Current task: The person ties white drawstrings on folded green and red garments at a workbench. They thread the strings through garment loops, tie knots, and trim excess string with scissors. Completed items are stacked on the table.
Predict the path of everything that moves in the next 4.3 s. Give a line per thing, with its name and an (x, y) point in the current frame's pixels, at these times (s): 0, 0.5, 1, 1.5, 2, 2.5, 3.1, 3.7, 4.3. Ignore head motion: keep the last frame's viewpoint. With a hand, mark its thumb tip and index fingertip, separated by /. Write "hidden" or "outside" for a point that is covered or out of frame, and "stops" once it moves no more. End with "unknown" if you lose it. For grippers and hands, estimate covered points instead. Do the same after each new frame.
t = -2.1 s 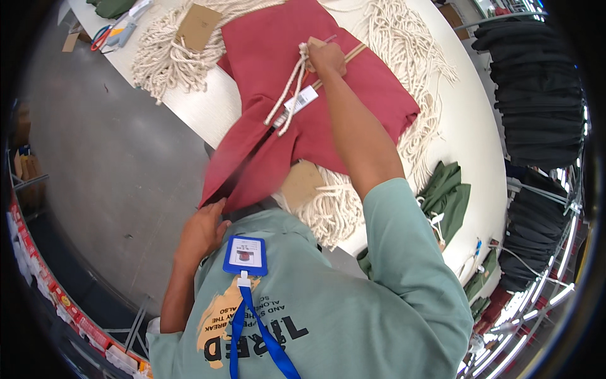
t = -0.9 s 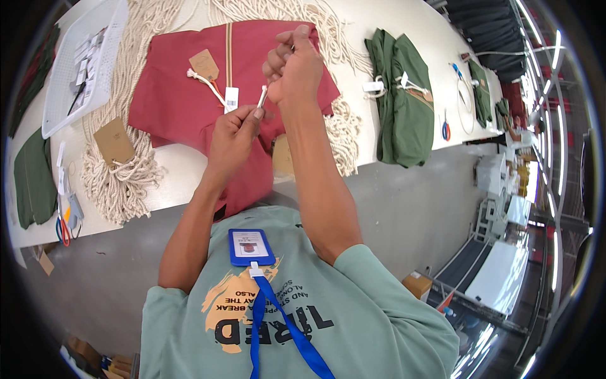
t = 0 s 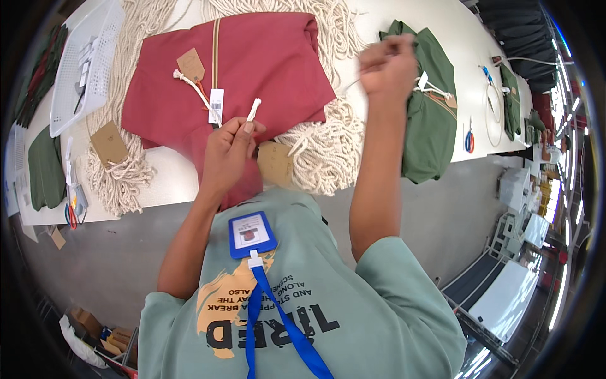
white hoodie drawstring: (251, 116) (235, 125) (241, 127) (239, 121) (253, 143) (238, 147) (238, 134) (217, 120) (215, 131)
thin metal threading needle: (352, 83) hidden hidden hidden (376, 131) (374, 142) stops
left hand: (249, 126)/(259, 134) (246, 131)/(247, 134) (245, 131)/(254, 134) (247, 125)/(251, 130) (257, 147)/(251, 162) (239, 156)/(237, 166) (227, 139)/(225, 144) (206, 122)/(214, 120) (219, 144)/(222, 142)
right hand: (409, 35)/(391, 44) (295, 57)/(278, 72) (254, 130)/(251, 135) (377, 144)/(378, 156) (382, 130)/(381, 130) (257, 163)/(252, 154) (257, 127)/(257, 120) (222, 140)/(225, 140) (223, 140)/(224, 139)

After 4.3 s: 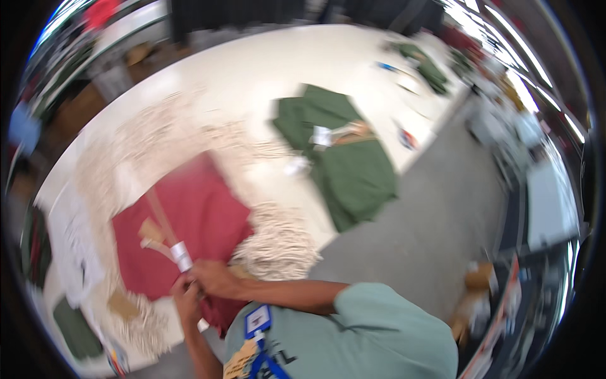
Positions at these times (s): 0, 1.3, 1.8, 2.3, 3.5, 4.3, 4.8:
white hoodie drawstring: (187, 275) (197, 270) (194, 267) (188, 262) (195, 262) (204, 246) (214, 253)
left hand: (196, 283)/(198, 280) (196, 271)/(195, 268) (193, 271)/(193, 268) (186, 266)/(185, 266) (196, 269)/(194, 264) (205, 254)/(208, 255) (196, 248)/(203, 258)
right hand: (196, 279)/(196, 278) (192, 264)/(199, 266) (191, 262)/(197, 266) (191, 260)/(191, 262) (202, 262)/(199, 259) (203, 257)/(193, 253) (214, 261)/(218, 260)

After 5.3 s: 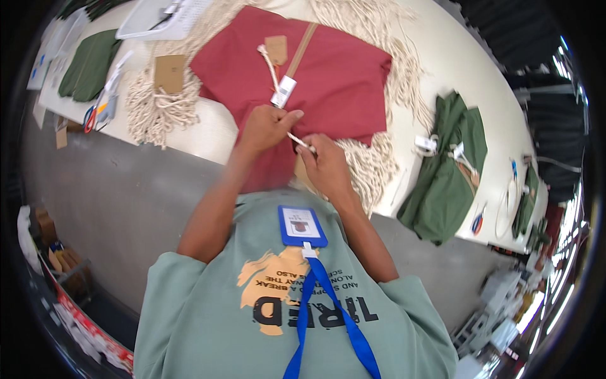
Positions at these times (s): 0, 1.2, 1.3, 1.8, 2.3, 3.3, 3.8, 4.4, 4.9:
white hoodie drawstring: (295, 139) (275, 88) (275, 88) (276, 91) (292, 85) (278, 103) (262, 92) stops
red and blue scissors: (91, 117) (91, 117) (91, 117) (91, 117) (91, 117) (91, 117) (91, 117) (105, 113) (81, 140)
left hand: (296, 114)/(281, 128) (236, 100)/(233, 95) (234, 102)/(230, 98) (269, 57)/(263, 57) (297, 86)/(294, 79) (286, 91)/(290, 92) (128, 89)/(131, 86) (97, 127)/(96, 119) (82, 144)/(87, 140)
right hand: (301, 148)/(305, 146) (311, 62)/(314, 58) (312, 68)/(316, 63) (299, 148)/(299, 143) (305, 96)/(316, 82) (317, 94)/(316, 92) (267, 189)/(269, 188) (205, 136)/(208, 135) (142, 141)/(147, 140)

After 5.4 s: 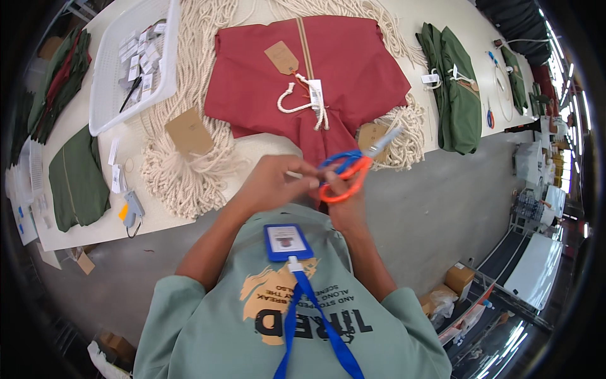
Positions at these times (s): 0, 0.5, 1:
white hoodie drawstring: (299, 104) (307, 101) (336, 131)
red and blue scissors: (352, 169) (395, 216) (336, 223)
left hand: (308, 177)/(310, 167) (300, 92)/(296, 89) (369, 175)/(372, 175)
right hand: (327, 174)/(328, 168) (380, 212)/(384, 212) (333, 212)/(330, 221)

